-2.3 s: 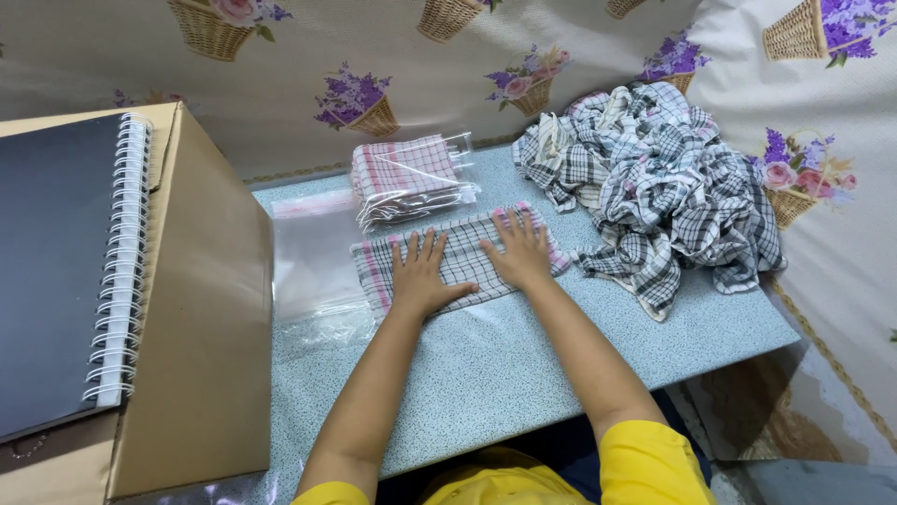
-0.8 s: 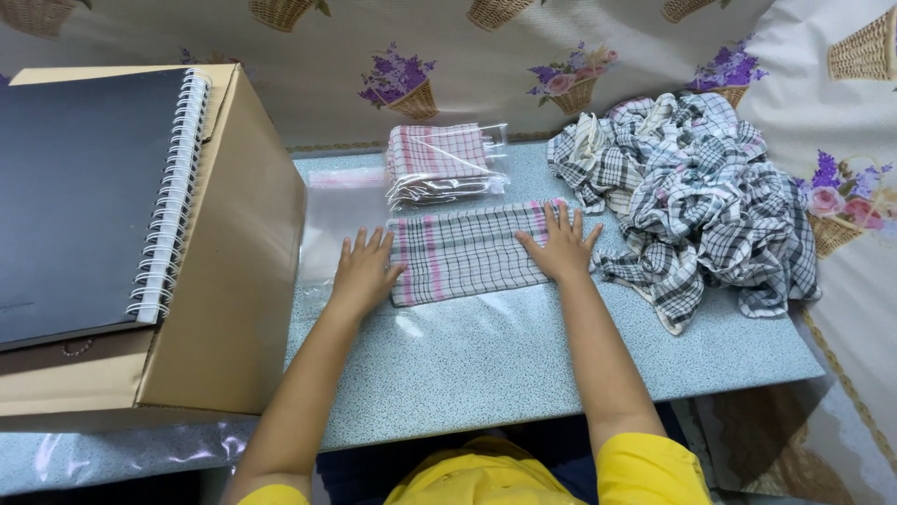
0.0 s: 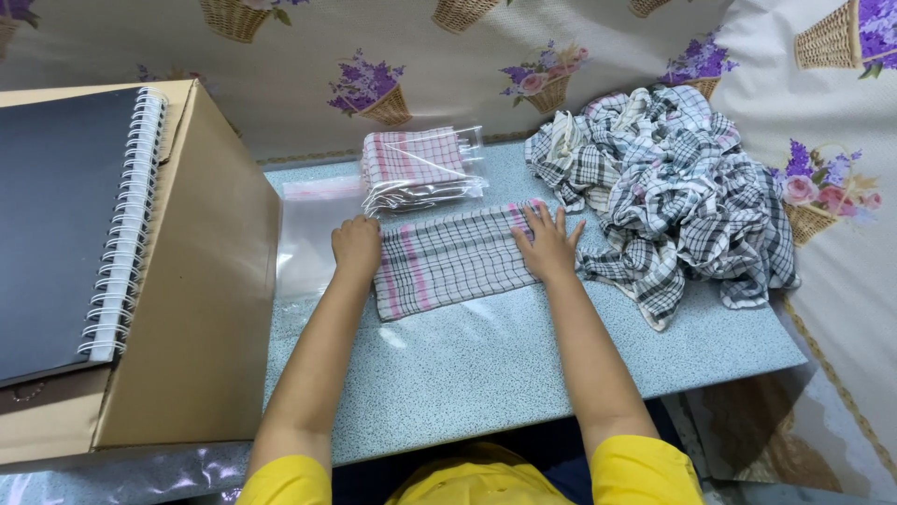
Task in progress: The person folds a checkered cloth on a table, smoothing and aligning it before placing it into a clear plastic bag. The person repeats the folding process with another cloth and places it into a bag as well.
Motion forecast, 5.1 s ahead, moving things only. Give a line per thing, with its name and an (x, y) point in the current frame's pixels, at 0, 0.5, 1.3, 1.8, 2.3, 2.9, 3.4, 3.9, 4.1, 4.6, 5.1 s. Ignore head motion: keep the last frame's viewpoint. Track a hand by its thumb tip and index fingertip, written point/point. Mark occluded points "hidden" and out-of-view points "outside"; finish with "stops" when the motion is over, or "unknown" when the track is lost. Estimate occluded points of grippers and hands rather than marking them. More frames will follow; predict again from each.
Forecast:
checkered cloth with pink stripes: (462, 258) (463, 258) (461, 261) (444, 262) (446, 263) (461, 261) (459, 259) (459, 262) (454, 261) (445, 264) (455, 263)
left hand: (373, 237)/(373, 233) (457, 263)/(449, 234) (499, 291)/(485, 251) (457, 257)/(456, 239) (475, 241)/(472, 227) (473, 257)/(473, 243) (485, 272)/(464, 239) (497, 293)/(469, 239) (497, 294)/(469, 240) (497, 295)/(468, 240) (481, 260)/(464, 239)
right hand: (512, 226)/(524, 210) (538, 237)/(560, 227) (538, 228)/(548, 206) (480, 267)/(475, 219) (499, 254)/(500, 206) (573, 226)/(573, 206) (531, 244)/(558, 235) (538, 223)/(546, 221) (517, 224)/(524, 215) (499, 240)/(497, 220) (532, 236)/(532, 193)

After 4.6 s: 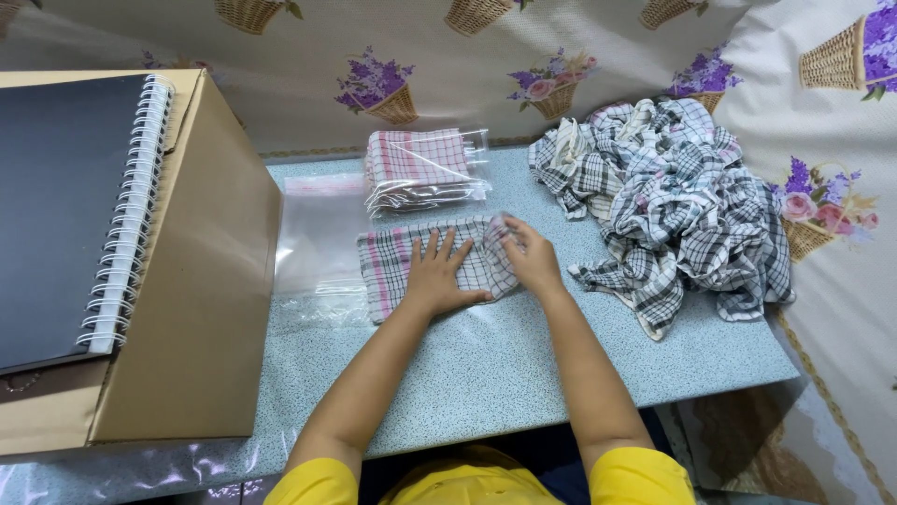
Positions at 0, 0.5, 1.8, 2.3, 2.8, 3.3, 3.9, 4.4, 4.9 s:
checkered cloth with pink stripes: (446, 265) (456, 265) (498, 280) (520, 164) (494, 245) (490, 269) (497, 285) (477, 297) (464, 283)
left hand: (497, 298)/(470, 242) (482, 263)/(465, 241) (491, 221)/(485, 205) (504, 74)/(504, 72) (440, 303)/(446, 300) (457, 259)/(455, 249) (462, 291)/(438, 274) (420, 284)/(418, 271) (441, 270)/(429, 235)
right hand: (501, 243)/(500, 223) (534, 240)/(536, 198) (549, 215)/(526, 172) (621, 84)/(620, 76) (525, 310)/(518, 304) (527, 275)/(526, 268) (490, 264)/(492, 249) (482, 269)/(485, 248) (460, 258)/(465, 252)

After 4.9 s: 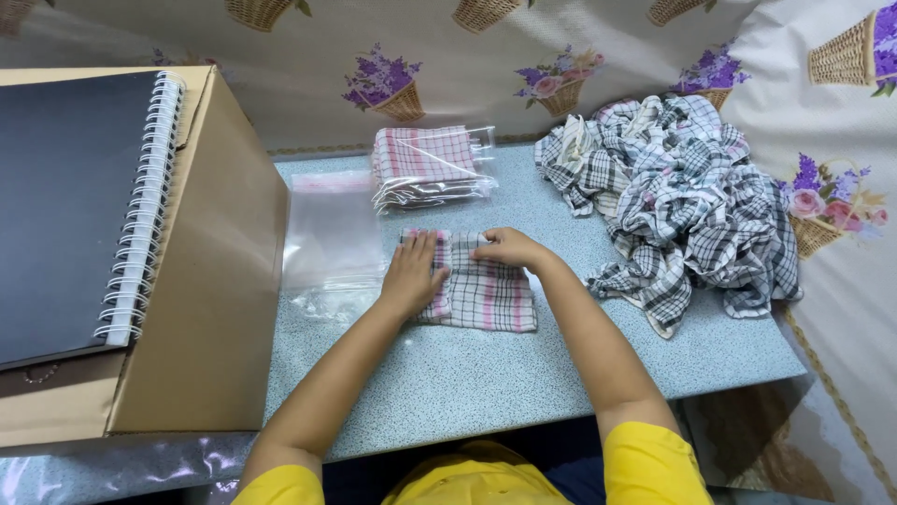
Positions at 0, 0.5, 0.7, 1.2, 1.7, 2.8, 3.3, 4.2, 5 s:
checkered cloth with pink stripes: (469, 282) (473, 271) (485, 252) (479, 247) (482, 249) (481, 247) (483, 248) (490, 248) (508, 239)
left hand: (447, 269)/(435, 234) (460, 271)/(440, 237) (472, 256)/(449, 222) (469, 241)/(453, 215) (432, 279)/(428, 267) (420, 276)/(417, 259) (473, 271)/(462, 234) (443, 256)/(442, 239) (437, 257)/(445, 247)
right hand: (466, 257)/(471, 250) (513, 240)/(515, 231) (530, 224)/(538, 199) (482, 259)/(494, 229) (488, 264)/(471, 253) (470, 283)/(465, 273) (476, 262)/(478, 235) (485, 251)/(494, 227) (471, 267)/(488, 268)

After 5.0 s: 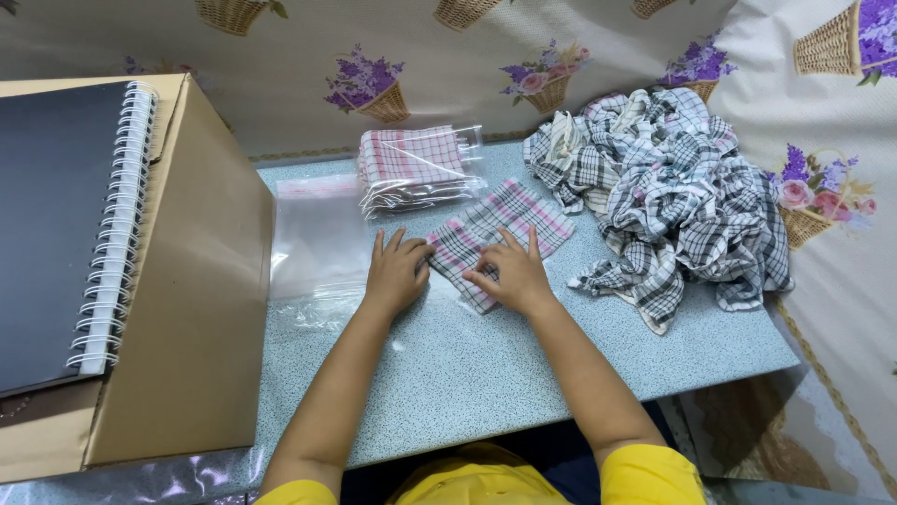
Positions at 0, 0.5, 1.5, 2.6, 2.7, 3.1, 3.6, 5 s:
checkered cloth with pink stripes: (498, 243) (492, 243) (452, 287) (452, 283) (452, 281) (452, 274) (435, 259) (436, 260)
left hand: (426, 263)/(434, 252) (418, 282)/(436, 261) (425, 267)/(425, 256) (416, 258)/(413, 252) (415, 256)/(410, 250) (411, 243)/(401, 224) (443, 263)/(432, 238) (453, 274)/(434, 238)
right hand: (460, 273)/(478, 272) (452, 295)/(457, 293) (481, 282)/(476, 259) (487, 263)/(490, 257) (490, 261)/(491, 254) (487, 255)/(492, 237) (492, 241)/(493, 247) (480, 262)/(486, 272)

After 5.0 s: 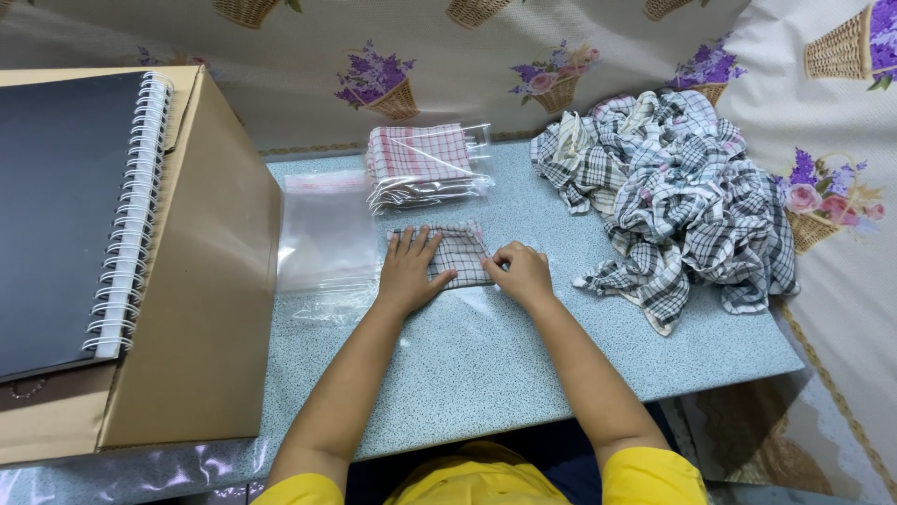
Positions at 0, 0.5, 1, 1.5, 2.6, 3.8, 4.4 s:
left hand: (458, 271)/(440, 235) (443, 261)/(433, 233) (444, 269)/(431, 242) (450, 268)/(449, 243) (433, 264)/(418, 235) (420, 256)/(399, 230) (421, 253)/(394, 232)
right hand: (485, 260)/(491, 270) (474, 257)/(480, 254) (482, 263)/(486, 262) (454, 269)/(452, 254) (429, 260)/(422, 239) (403, 270)/(412, 240) (453, 233)/(478, 211)

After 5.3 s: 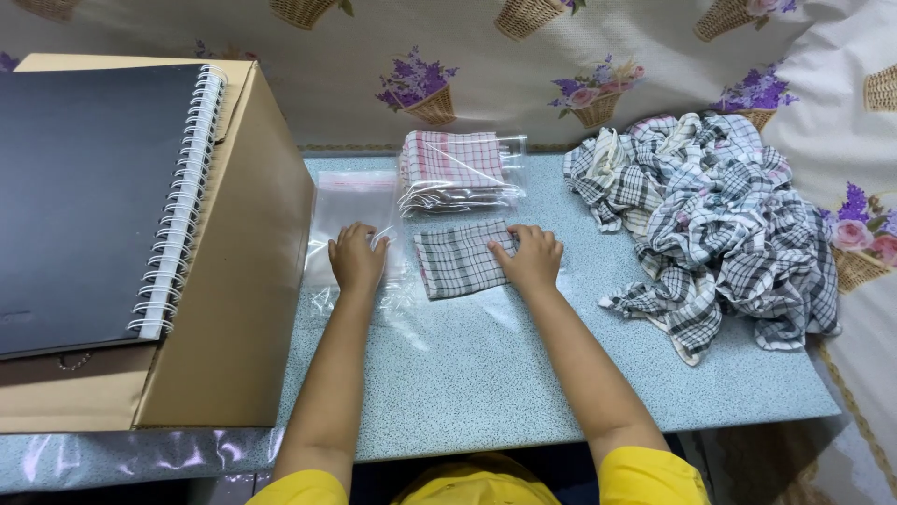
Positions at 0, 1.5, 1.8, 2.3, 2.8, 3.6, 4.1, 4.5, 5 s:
checkered cloth with pink stripes: (467, 258) (507, 257) (507, 257) (507, 257) (511, 257) (533, 250) (546, 243) (543, 242) (463, 228)
clear plastic bag: (356, 241) (452, 253) (454, 256) (446, 257) (426, 261) (436, 267) (442, 278) (418, 270) (420, 275)
left hand: (385, 240)/(375, 233) (439, 247)/(432, 236) (440, 242)/(436, 239) (402, 227)/(411, 224) (383, 242)/(384, 234) (457, 293)/(444, 263) (411, 286)/(412, 259) (455, 269)/(438, 243) (460, 280)/(440, 248)
right hand: (492, 242)/(510, 233) (498, 232)/(498, 234) (499, 230)/(504, 237) (526, 214)/(522, 219) (530, 260)/(557, 248) (552, 229)/(562, 228) (574, 224)/(590, 225) (567, 219)/(580, 217) (480, 257)/(468, 243)

